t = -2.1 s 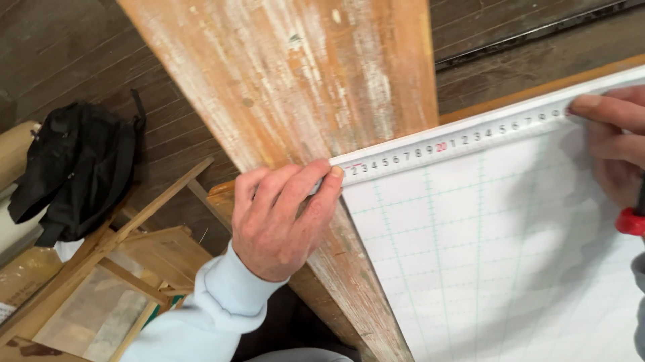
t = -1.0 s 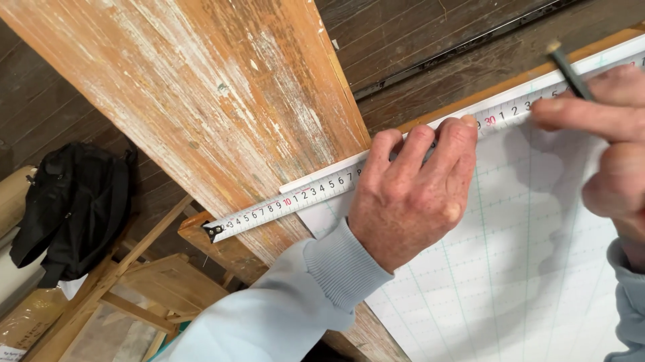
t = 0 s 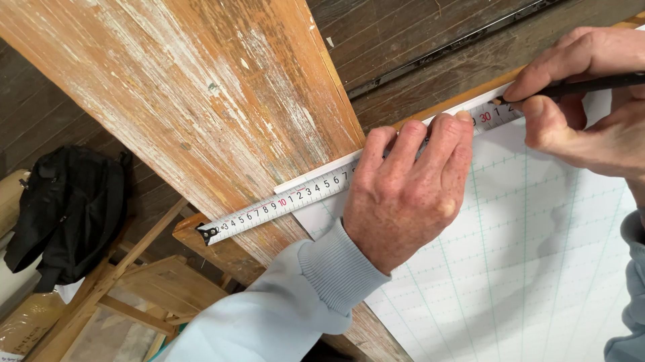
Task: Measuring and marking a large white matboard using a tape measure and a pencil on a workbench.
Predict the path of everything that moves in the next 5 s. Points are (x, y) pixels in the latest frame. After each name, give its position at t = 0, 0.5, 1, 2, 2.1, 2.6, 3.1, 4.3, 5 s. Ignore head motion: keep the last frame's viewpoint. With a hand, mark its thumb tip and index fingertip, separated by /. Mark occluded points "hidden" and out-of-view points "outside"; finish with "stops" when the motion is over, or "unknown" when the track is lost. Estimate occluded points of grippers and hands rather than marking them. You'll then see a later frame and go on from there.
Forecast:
tape measure with blue case: (408, 152) (412, 151) (412, 151) (411, 150) (411, 150) (411, 149) (409, 149) outside outside
black pencil with red topper: (584, 86) (604, 86) (612, 86) (606, 86) (606, 85) (607, 83) (604, 84) outside outside
left hand: (453, 138)/(459, 115) (455, 139)/(456, 116) (455, 145)/(465, 111) (455, 143)/(462, 111) (455, 143)/(462, 111) (455, 142)/(462, 110) (452, 141)/(462, 111) (411, 360)/(446, 351) outside
right hand: (518, 99)/(525, 86) (513, 100)/(515, 90) (521, 94)/(516, 86) (516, 95)/(515, 90) (517, 96)/(514, 90) (516, 95)/(518, 88) (514, 98)/(515, 90) outside outside

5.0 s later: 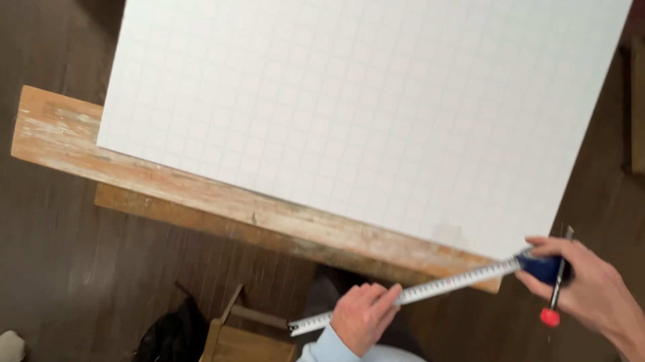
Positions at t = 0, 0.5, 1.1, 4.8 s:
tape measure with blue case: (459, 282) (506, 222) (529, 196) (320, 172)
black pencil with red topper: (559, 279) (613, 208) (589, 103) hidden
left hand: (395, 309)/(399, 287) (459, 258)/(461, 241) (519, 264)/(509, 251) (317, 214)/(310, 215)
right hand: (519, 270)/(536, 251) (584, 190)/(582, 176) (567, 131)/(572, 104) unknown

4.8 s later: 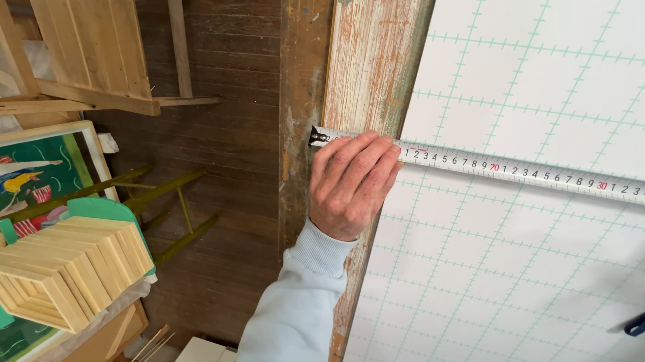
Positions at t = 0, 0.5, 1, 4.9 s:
tape measure with blue case: (519, 171) (541, 172) (507, 178) (513, 169)

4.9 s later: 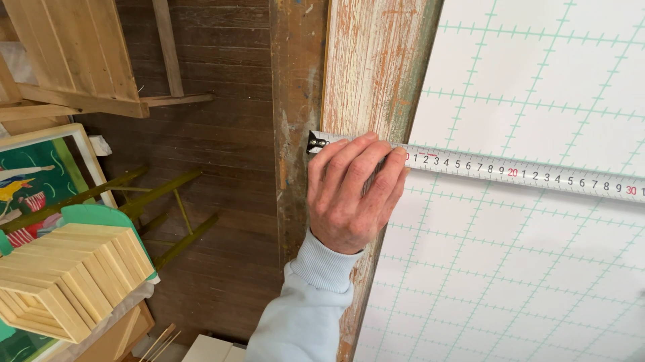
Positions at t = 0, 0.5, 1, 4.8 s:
tape measure with blue case: (539, 177) (553, 176) (542, 180) (545, 177)
left hand: (401, 162)/(401, 150) (395, 163)/(403, 151) (386, 162)/(395, 152) (416, 175)/(429, 156)

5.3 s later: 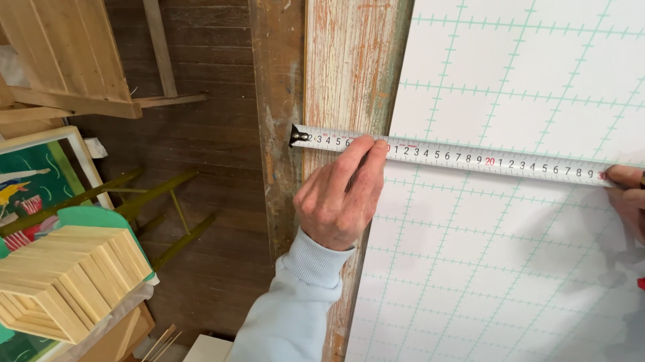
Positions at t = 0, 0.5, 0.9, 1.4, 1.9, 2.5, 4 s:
left hand: (375, 156)/(383, 143) (376, 155)/(383, 141) (375, 154)/(381, 140) (394, 157)/(387, 138) (566, 177)/(599, 156) (561, 173)/(594, 155) (561, 173)/(594, 156)

